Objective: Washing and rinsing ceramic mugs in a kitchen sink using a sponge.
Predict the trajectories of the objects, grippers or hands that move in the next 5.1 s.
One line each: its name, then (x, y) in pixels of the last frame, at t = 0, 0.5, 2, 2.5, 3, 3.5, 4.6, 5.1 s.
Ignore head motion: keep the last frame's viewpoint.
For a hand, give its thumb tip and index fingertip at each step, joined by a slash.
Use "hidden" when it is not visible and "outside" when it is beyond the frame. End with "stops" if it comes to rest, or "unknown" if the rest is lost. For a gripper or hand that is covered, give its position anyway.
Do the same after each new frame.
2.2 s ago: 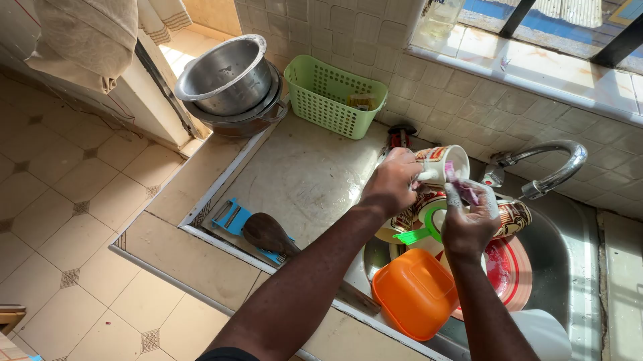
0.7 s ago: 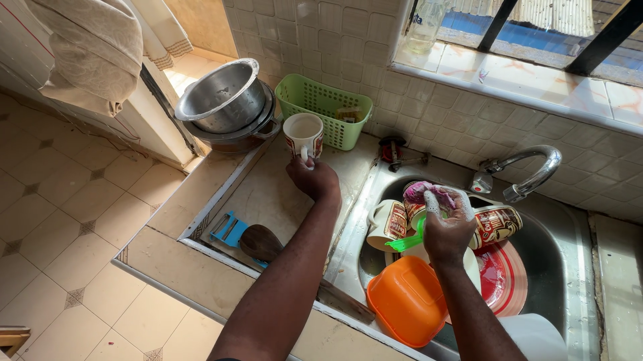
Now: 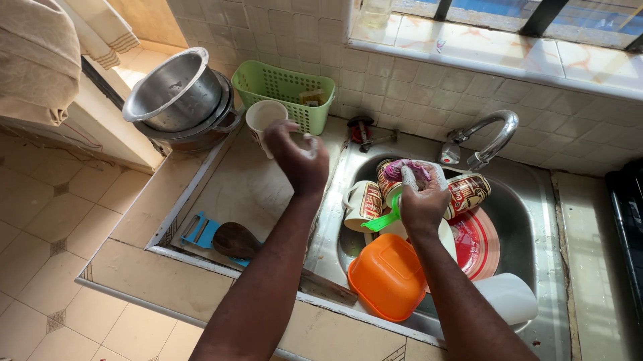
cream ceramic mug with red and brown print: (364, 206) (367, 203) (375, 183) (381, 164) (384, 154) (377, 146) (399, 162) (384, 172)
pink scrubbing sponge cloth: (408, 171) (453, 176) (451, 181) (444, 180) (443, 179) (436, 173) hidden hidden
left hand: (305, 143)/(298, 130) (350, 187)/(349, 183) (371, 169)/(370, 164) (356, 156)/(348, 148) (355, 164)/(354, 162) (355, 170)/(360, 164) (373, 152)/(378, 143) (376, 148)/(375, 142)
right hand: (401, 172)/(410, 174) (467, 170)/(476, 175) (469, 172)/(462, 182) (469, 164)/(463, 178) (468, 164)/(461, 175) (463, 162)/(457, 168) (377, 188)/(382, 199) (364, 191)/(361, 194)

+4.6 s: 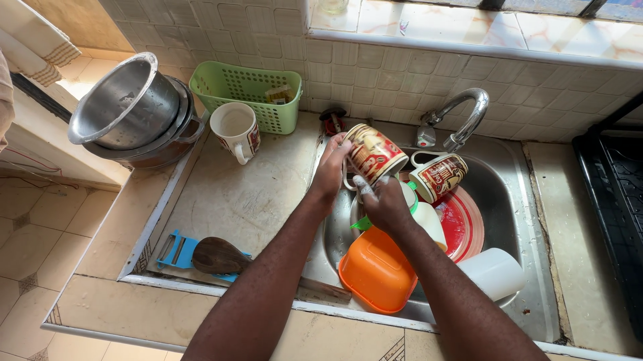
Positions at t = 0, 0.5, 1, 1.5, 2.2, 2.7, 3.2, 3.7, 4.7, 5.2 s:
cream ceramic mug with red and brown print: (374, 154) (358, 167) (362, 167) (357, 167) (351, 174) (353, 179) (355, 174) (355, 179) (365, 167) (361, 170)
left hand: (347, 146)/(351, 135) (348, 142)/(347, 135) (350, 136)/(349, 137) (344, 141)/(344, 136) (342, 142)/(344, 150) (344, 146)/(342, 141) (340, 141)/(344, 141) (349, 153)/(350, 150) (348, 142)/(353, 132) (350, 139)/(353, 154)
right hand: (355, 182)/(362, 193) (342, 188)/(339, 191) (342, 188)/(368, 203) (345, 186)/(342, 178) (344, 195)/(352, 202) (358, 180)/(350, 167) (337, 191)/(346, 198) (357, 180)/(349, 168) (359, 194)/(358, 170) (353, 194)/(360, 202)

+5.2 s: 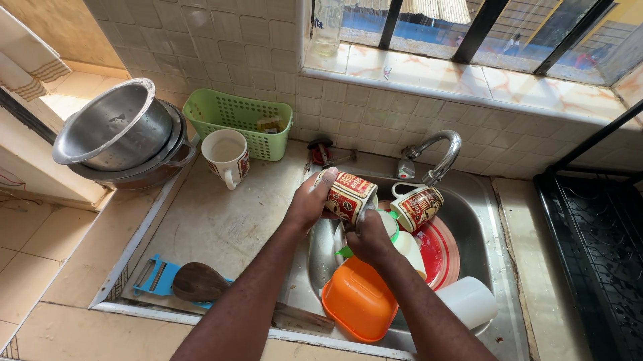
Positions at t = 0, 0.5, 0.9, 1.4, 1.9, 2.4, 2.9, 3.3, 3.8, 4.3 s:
left hand: (340, 167)/(342, 181) (339, 174)/(337, 170) (326, 164)/(340, 172) (353, 190)/(351, 170) (338, 178)/(339, 164) (348, 179)/(344, 161) (338, 169)/(339, 191) (343, 178)/(340, 173) (329, 178)/(333, 173) (335, 172)/(338, 185)
right hand: (342, 219)/(348, 227) (349, 205)/(340, 197) (340, 225)/(344, 224) (347, 232)/(346, 212) (345, 228)/(345, 226) (348, 232)/(341, 203) (348, 220)/(348, 222) (338, 211)/(334, 201) (327, 225)/(335, 227) (338, 212)/(330, 197)

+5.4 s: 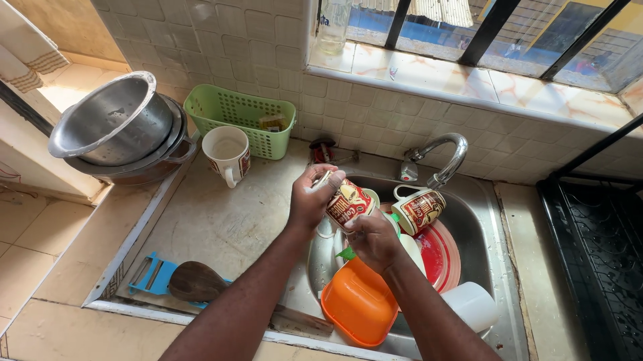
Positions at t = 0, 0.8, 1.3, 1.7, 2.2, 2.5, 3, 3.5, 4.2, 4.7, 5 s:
cream ceramic mug with red and brown print: (349, 202) (341, 207) (349, 202) (345, 203) (346, 205) (338, 210) (343, 212) (340, 205) (347, 205) stops
left hand: (343, 174)/(336, 169) (331, 179)/(337, 174) (342, 179)/(334, 190) (336, 178)/(337, 179) (341, 180)/(343, 182) (333, 182)/(336, 191) (341, 176)/(343, 189) (333, 181)/(333, 189) (338, 176)/(338, 175) (329, 177)/(332, 180) (338, 184)/(341, 178)
right hand: (350, 229)/(341, 205) (358, 200)/(338, 195) (331, 224)/(337, 223) (333, 221)/(334, 205) (330, 222)/(333, 210) (322, 229)/(338, 233) (341, 214)/(337, 196) (335, 237)/(341, 234) (327, 227)/(328, 211) (355, 195)/(338, 200) (365, 192)/(342, 194)

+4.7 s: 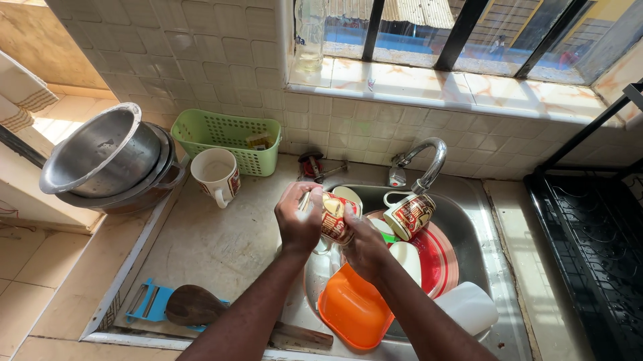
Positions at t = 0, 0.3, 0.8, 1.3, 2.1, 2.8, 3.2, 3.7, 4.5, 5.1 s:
left hand: (317, 188)/(320, 191) (326, 194)/(328, 188) (333, 186)/(334, 199) (329, 194)/(329, 197) (346, 222)/(335, 186) (338, 193)/(327, 174) (325, 183)/(325, 195) (326, 184)/(332, 192) (330, 187)/(326, 189) (334, 196)/(323, 182)
right hand: (343, 204)/(327, 210) (354, 200)/(331, 203) (334, 247)/(344, 239) (332, 219)/(331, 214) (346, 244)/(344, 240) (345, 210)/(338, 204) (338, 206)/(338, 195) (313, 237)/(316, 229) (324, 240)/(327, 237) (336, 240)/(343, 225)

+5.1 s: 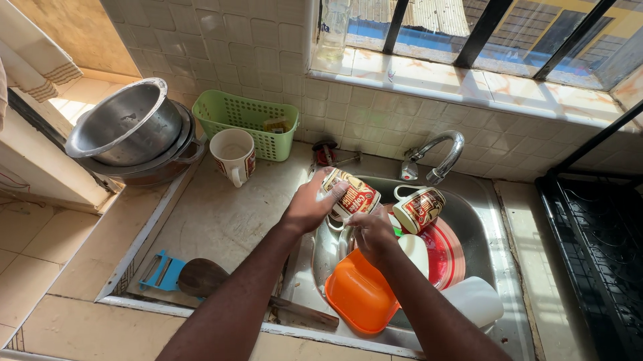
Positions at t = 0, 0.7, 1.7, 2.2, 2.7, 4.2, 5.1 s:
cream ceramic mug with red and brown print: (351, 197) (347, 197) (339, 200) (334, 187) (341, 184) (365, 193) (365, 213)
pink scrubbing sponge cloth: hidden hidden hidden (363, 188) (344, 199) (353, 220) (393, 200)
left hand: (347, 183)/(336, 170) (340, 176)/(338, 173) (327, 184)/(348, 171) (328, 171)/(339, 168) (338, 164)/(331, 161) (364, 171)/(350, 162) (358, 178)/(375, 193)
right hand: (345, 228)/(352, 215) (334, 224)/(335, 219) (348, 203)/(350, 196) (370, 189)/(371, 182) (345, 200)/(365, 181) (358, 196)/(384, 175) (413, 179)/(392, 176)

